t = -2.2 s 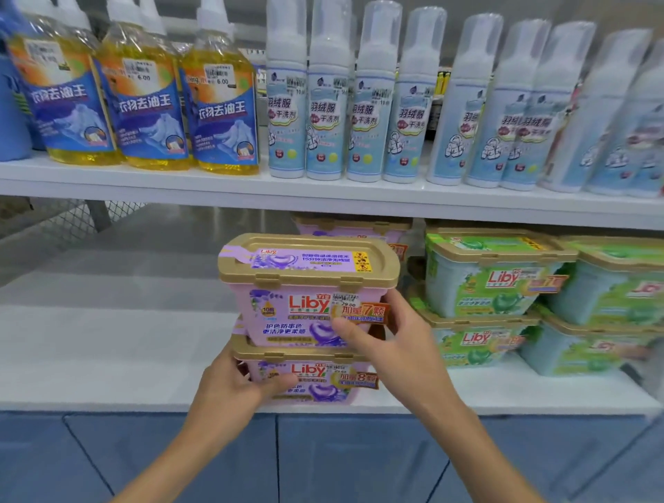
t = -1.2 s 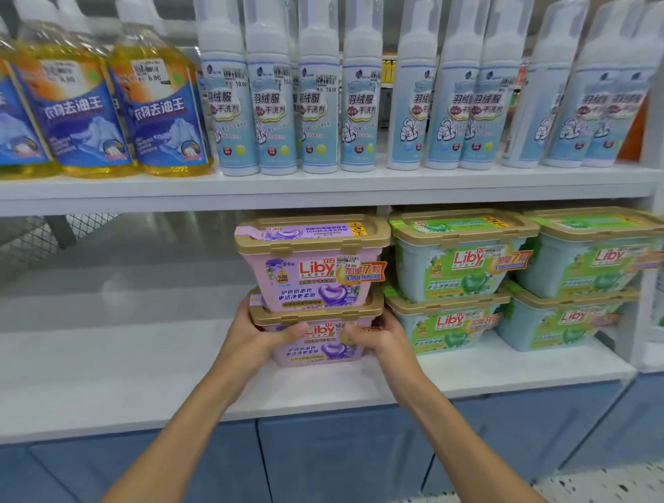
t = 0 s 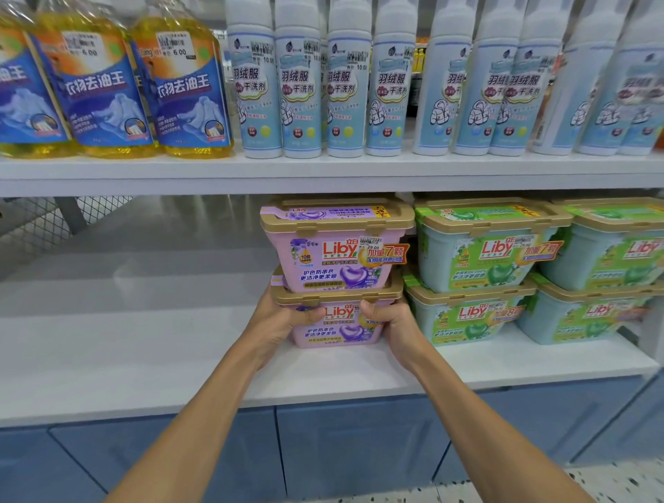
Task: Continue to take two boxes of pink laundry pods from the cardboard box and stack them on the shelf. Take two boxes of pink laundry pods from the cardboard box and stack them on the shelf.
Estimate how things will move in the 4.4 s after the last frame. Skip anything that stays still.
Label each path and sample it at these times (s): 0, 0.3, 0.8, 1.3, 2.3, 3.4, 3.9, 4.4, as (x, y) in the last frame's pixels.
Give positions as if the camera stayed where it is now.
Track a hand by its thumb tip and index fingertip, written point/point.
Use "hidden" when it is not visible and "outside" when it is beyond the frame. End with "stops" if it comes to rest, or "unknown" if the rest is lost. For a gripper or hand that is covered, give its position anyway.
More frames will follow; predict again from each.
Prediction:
left hand: (327, 316)/(315, 281) (327, 315)/(315, 281) (323, 322)/(310, 292) (264, 327)/(243, 309) unknown
right hand: (357, 306)/(351, 286) (356, 304)/(349, 286) (359, 309)/(364, 283) (362, 324)/(392, 304) unknown

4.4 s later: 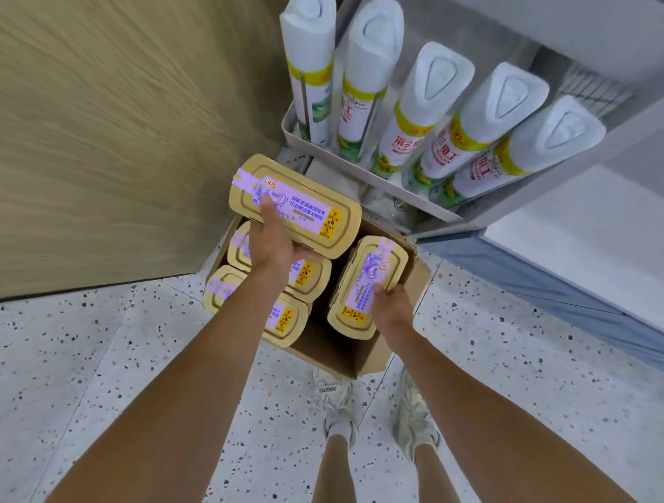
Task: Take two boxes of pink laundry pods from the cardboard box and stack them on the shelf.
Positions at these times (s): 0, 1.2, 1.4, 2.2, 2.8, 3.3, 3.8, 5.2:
pink laundry pod box with gold lid: (295, 205) outside outside outside outside outside outside outside
pink laundry pod box with gold lid: (367, 286) outside outside outside outside outside outside outside
left hand: (266, 195)/(282, 212) outside outside outside outside outside outside outside
right hand: (377, 284)/(382, 291) outside outside outside outside outside outside outside

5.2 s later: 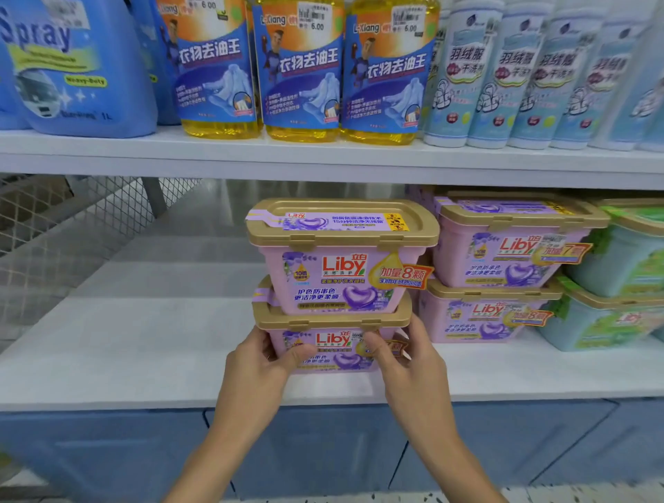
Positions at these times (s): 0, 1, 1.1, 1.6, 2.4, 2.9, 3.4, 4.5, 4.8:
pink laundry pod box with gold lid: (331, 340) (344, 311) (343, 306) (342, 279) (341, 272) (340, 261) stops
pink laundry pod box with gold lid: (341, 256) (350, 237) (351, 234) (349, 216) (351, 213) (340, 217) stops
left hand: (310, 348)/(299, 330) (325, 313)/(313, 295) (325, 307)/(315, 291) (325, 278)/(314, 268) (324, 275)/(311, 262) (299, 299)/(276, 289) outside unknown
right hand: (368, 336)/(375, 312) (379, 317)/(384, 300) (378, 312)/(385, 297) (372, 279)/(380, 272) (371, 277)/(379, 265) (368, 320)/(386, 297) (354, 339)/(386, 307) unknown

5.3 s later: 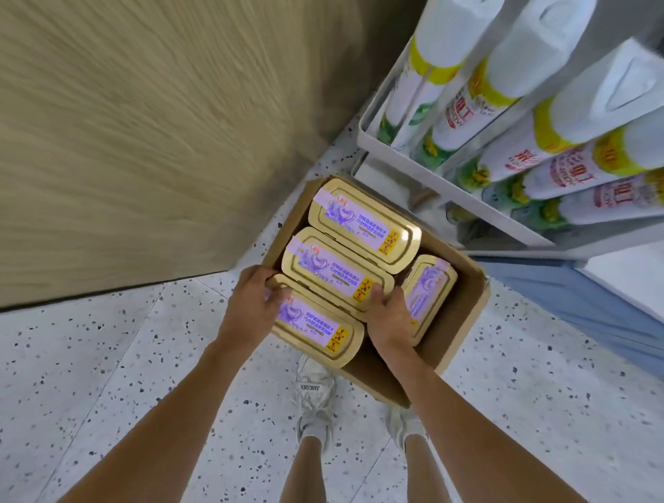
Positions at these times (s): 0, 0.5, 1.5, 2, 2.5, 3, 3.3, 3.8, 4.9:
pink laundry pod box with gold lid: (313, 323) (317, 339) outside outside outside outside outside outside outside
pink laundry pod box with gold lid: (336, 273) (357, 284) outside outside outside outside outside outside outside
left hand: (284, 290)/(279, 279) (275, 308)/(275, 298) outside outside outside outside outside outside outside
right hand: (380, 284)/(380, 297) (407, 304)/(408, 308) outside outside outside outside outside outside outside

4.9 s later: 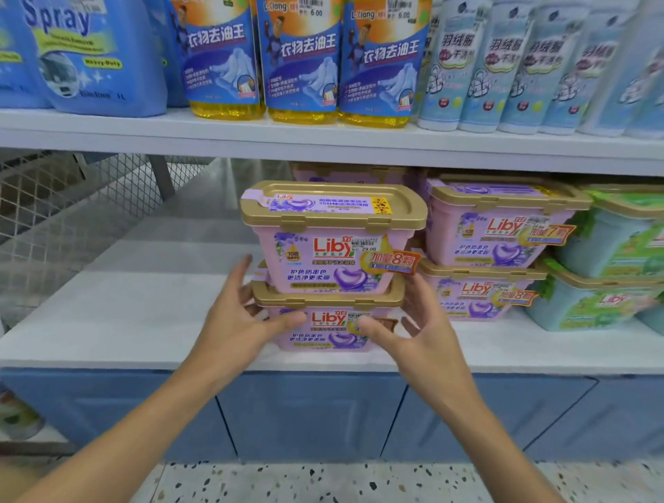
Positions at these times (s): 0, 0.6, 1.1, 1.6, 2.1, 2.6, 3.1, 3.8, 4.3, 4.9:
pink laundry pod box with gold lid: (327, 319) (339, 293) (336, 286) (337, 284) (338, 266) (338, 259) (339, 256) (339, 252) (344, 251) (344, 251)
pink laundry pod box with gold lid: (334, 236) (345, 218) (341, 215) (341, 215) (342, 205) (344, 201) (346, 200) (345, 206) (344, 225) (344, 225)
left hand: (302, 323)/(269, 262) (309, 284)/(299, 246) (322, 278)/(313, 249) (329, 296)/(329, 257) (328, 272)/(329, 242) (331, 262)/(329, 234) (328, 271)/(331, 238) (327, 258)/(310, 235) (297, 245)/(263, 224) unknown
right hand: (360, 321)/(392, 268) (374, 286)/(401, 249) (369, 286)/(375, 255) (355, 288)/(358, 265) (350, 268)/(351, 253) (349, 261)/(349, 251) (344, 258)/(355, 252) (361, 261)/(370, 259) (376, 244)/(401, 234) unknown

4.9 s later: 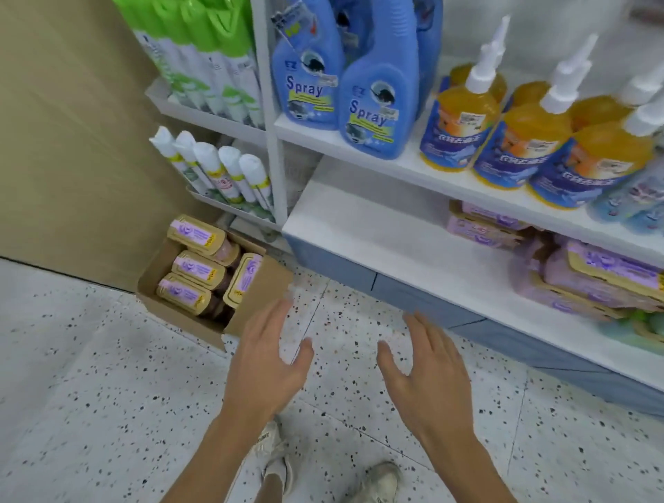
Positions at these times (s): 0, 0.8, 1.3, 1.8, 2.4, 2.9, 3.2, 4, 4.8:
pink laundry pod box with gold lid: (201, 239) (201, 239) (201, 239) (203, 238) (184, 234) (141, 205) (125, 166) (371, 286) (445, 259)
pink laundry pod box with gold lid: (245, 280) (245, 280) (242, 278) (269, 295) (249, 292) (245, 286) (284, 291) (532, 444) (522, 340)
left hand: (308, 338)/(292, 294) (128, 297)/(117, 274) (160, 232)/(157, 229) (182, 229)/(192, 243) (157, 227)/(171, 235) (97, 185)/(119, 194) (44, 132)/(90, 150) (320, 256)/(357, 273) (436, 254)/(443, 255)
right hand: (384, 344)/(404, 315) (173, 285)/(196, 269) (203, 255)/(225, 246) (241, 279)/(255, 285) (227, 269)/(228, 277) (203, 250)/(203, 259) (220, 255)/(216, 265) outside (610, 322)/(594, 324)

